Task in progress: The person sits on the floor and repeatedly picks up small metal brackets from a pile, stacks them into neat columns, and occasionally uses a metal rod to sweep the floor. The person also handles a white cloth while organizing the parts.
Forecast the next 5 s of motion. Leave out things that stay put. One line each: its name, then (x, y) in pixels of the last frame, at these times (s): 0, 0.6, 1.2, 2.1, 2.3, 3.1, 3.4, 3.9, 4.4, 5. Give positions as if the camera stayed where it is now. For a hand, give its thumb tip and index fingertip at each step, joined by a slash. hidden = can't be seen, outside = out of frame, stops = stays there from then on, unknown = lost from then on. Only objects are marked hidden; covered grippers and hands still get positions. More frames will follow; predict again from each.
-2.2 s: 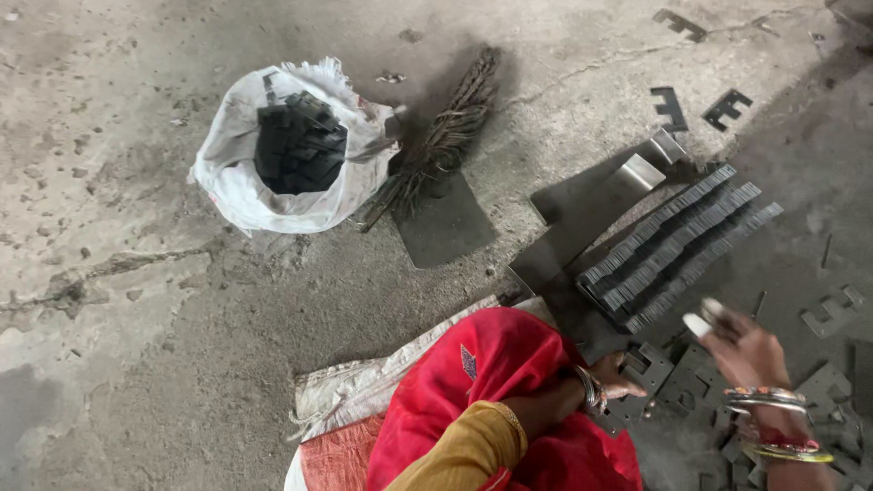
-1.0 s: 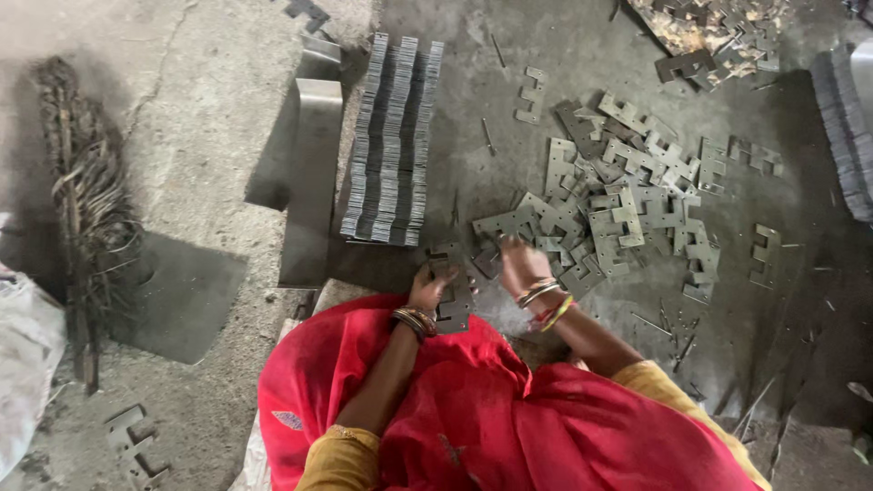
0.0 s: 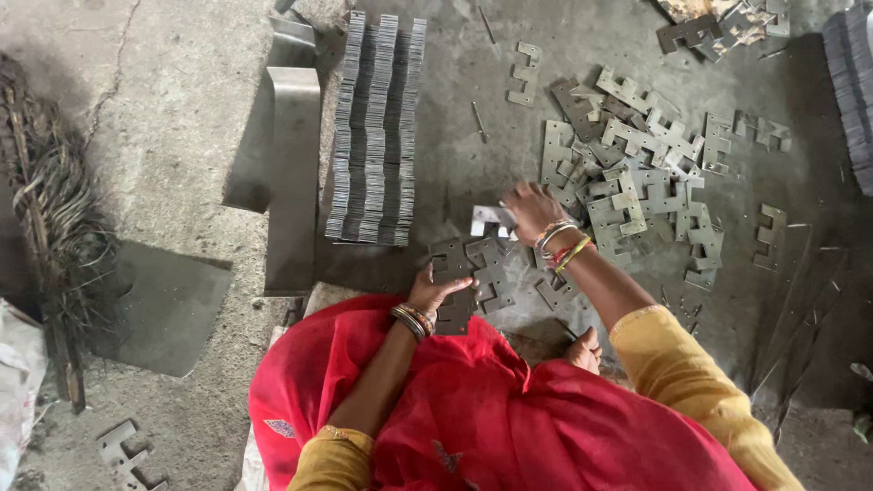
small stack of E-shaped metal plates: (452, 286) (454, 268) (469, 279) (489, 284) (491, 292) (498, 285) (496, 288) (494, 295) stops
left hand: (469, 278)/(465, 262) (448, 253)/(444, 247) (476, 265)/(471, 254) (497, 273)/(498, 268) (482, 258)/(505, 267) (482, 263)/(487, 258) (494, 274)/(494, 267) (475, 260)/(481, 256) (499, 274)/(496, 268) (500, 273)/(495, 263)
right hand: (526, 224)/(503, 198) (488, 276)/(515, 243) (556, 230)/(573, 203) (561, 222)/(566, 202) (578, 223)/(569, 209) (592, 282)/(584, 262) (612, 246)/(623, 222) (584, 267)/(574, 247) (625, 243)/(630, 220) (595, 289)/(579, 262)

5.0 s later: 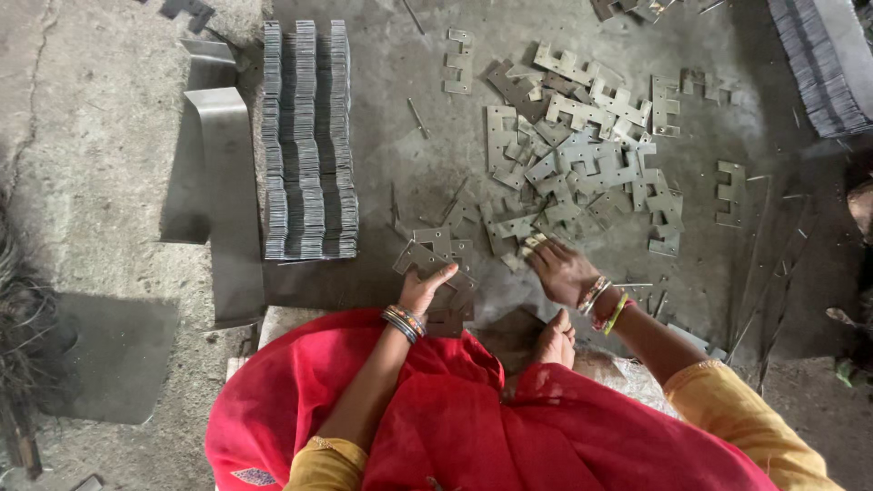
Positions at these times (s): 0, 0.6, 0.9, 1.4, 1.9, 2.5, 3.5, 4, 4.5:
small stack of E-shaped metal plates: (447, 293) (447, 290) (446, 290) (445, 291) (444, 292) (450, 282) (441, 286) (440, 289) (452, 274)
left hand: (451, 269)/(446, 259) (445, 269)/(446, 260) (445, 271)/(447, 262) (449, 273)/(447, 262) (428, 258)/(441, 255) (430, 262)/(443, 260) (441, 269)/(438, 256) (440, 269)/(436, 255) (473, 274)/(462, 256)
right hand: (546, 270)/(527, 246) (558, 222)/(582, 194) (563, 225)/(596, 198) (568, 257)/(590, 232) (530, 262)/(516, 244) (550, 244)/(539, 236) (523, 229)/(507, 202) (562, 249)/(563, 234) (549, 271)/(549, 247)

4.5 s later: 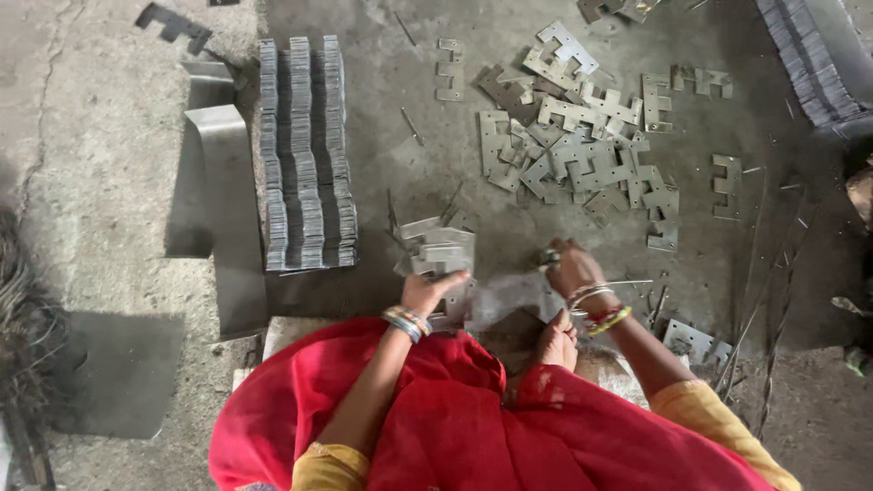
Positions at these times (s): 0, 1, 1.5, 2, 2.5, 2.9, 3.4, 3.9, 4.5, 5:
small stack of E-shaped metal plates: (445, 278) (514, 259) (496, 270) (497, 266) (526, 277) (487, 273) (496, 273) (494, 272) (488, 275) (484, 262)
long metal strip with bent end: (232, 220) (232, 220) (232, 220) (232, 220) (232, 220) (232, 220) (232, 220) (232, 220) (206, 218) (308, 163)
left hand: (466, 277)/(455, 261) (470, 239)/(456, 224) (441, 247)/(436, 240) (424, 248)/(422, 218) (162, 341)/(119, 312) (186, 343)/(147, 331) (455, 243)/(460, 226) (352, 277)/(339, 258) (228, 338)/(232, 319) (315, 289)/(317, 277)
right hand: (542, 272)/(542, 248) (525, 279)/(546, 237) (523, 286)/(526, 251) (524, 282)/(519, 251) (507, 276)/(492, 258) (490, 278)/(481, 249) (494, 295)/(509, 238) (503, 289)/(510, 255) (504, 284)/(504, 254) (481, 261)/(487, 262)

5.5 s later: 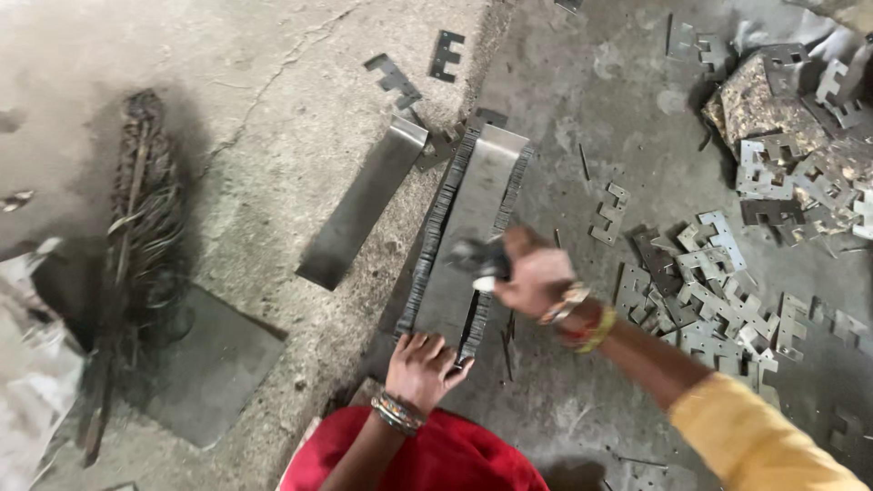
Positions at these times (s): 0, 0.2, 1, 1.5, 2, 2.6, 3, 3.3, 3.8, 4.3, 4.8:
small stack of E-shaped metal plates: (480, 258) (456, 256) (557, 139) stops
long metal strip with bent end: (468, 239) (467, 222) (467, 254) (491, 220) stops
left hand: (468, 362)/(446, 358) (465, 350)/(451, 350) (486, 355)/(469, 342) (511, 365)/(498, 367) outside/(575, 490) outside outside/(650, 481) (626, 393)/(633, 345) (596, 298)/(603, 270) (524, 297)/(549, 237) (532, 298)/(563, 243)
right hand: (496, 284)/(512, 251) (463, 276)/(468, 238) (680, 389)/(673, 349) outside outside outside outside outside outside (872, 269)/outside outside

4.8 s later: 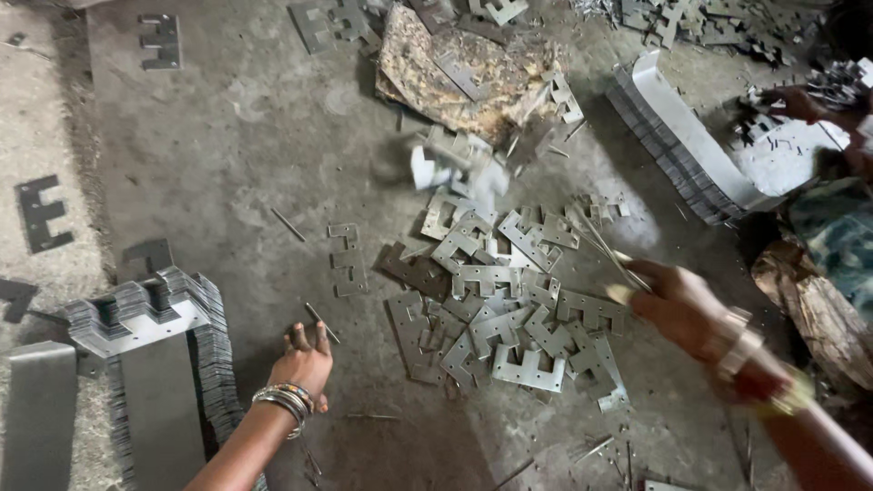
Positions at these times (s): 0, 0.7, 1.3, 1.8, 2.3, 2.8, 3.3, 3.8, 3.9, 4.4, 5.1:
bent metal wire rod: (597, 243) (585, 121) (521, 114) (546, 237) (593, 208) (543, 261) (579, 305) (636, 222) (618, 234) (576, 315) (636, 288)
left hand: (320, 410)/(318, 321) (321, 411)/(317, 317) (317, 413)/(322, 316) (317, 407)/(324, 309) (339, 398)/(335, 348) outside outside outside outside outside outside
right hand: (621, 295)/(624, 263) (603, 186)/(604, 173) (548, 188)/(553, 164) (584, 315)/(576, 288) (628, 300)/(637, 267) (582, 402)/(588, 357) (629, 410)/(635, 365) (649, 312)/(656, 290) (636, 339)/(647, 313) (653, 455)/(653, 407) (671, 432)/(658, 403)

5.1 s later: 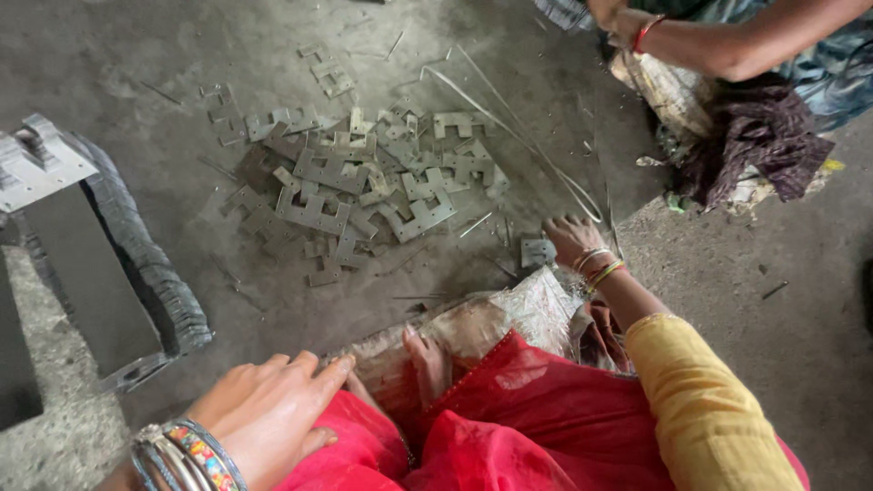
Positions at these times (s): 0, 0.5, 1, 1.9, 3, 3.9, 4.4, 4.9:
single E-shaped metal plate: (539, 251) (541, 250) (505, 223) hidden hidden hidden hidden hidden
left hand: (316, 440)/(336, 359) (308, 445)/(328, 358) (311, 437)/(326, 363) (297, 450)/(315, 370) outside/(248, 444) outside (315, 382)/(296, 329) (305, 246)/(309, 236)
right hand: (559, 251)/(546, 229) (563, 256)/(549, 233) (526, 221)/(524, 215) (505, 226)/(511, 224) (557, 219)/(570, 208) (489, 233)/(502, 218) (505, 229)/(515, 203) (338, 201)/(340, 153)

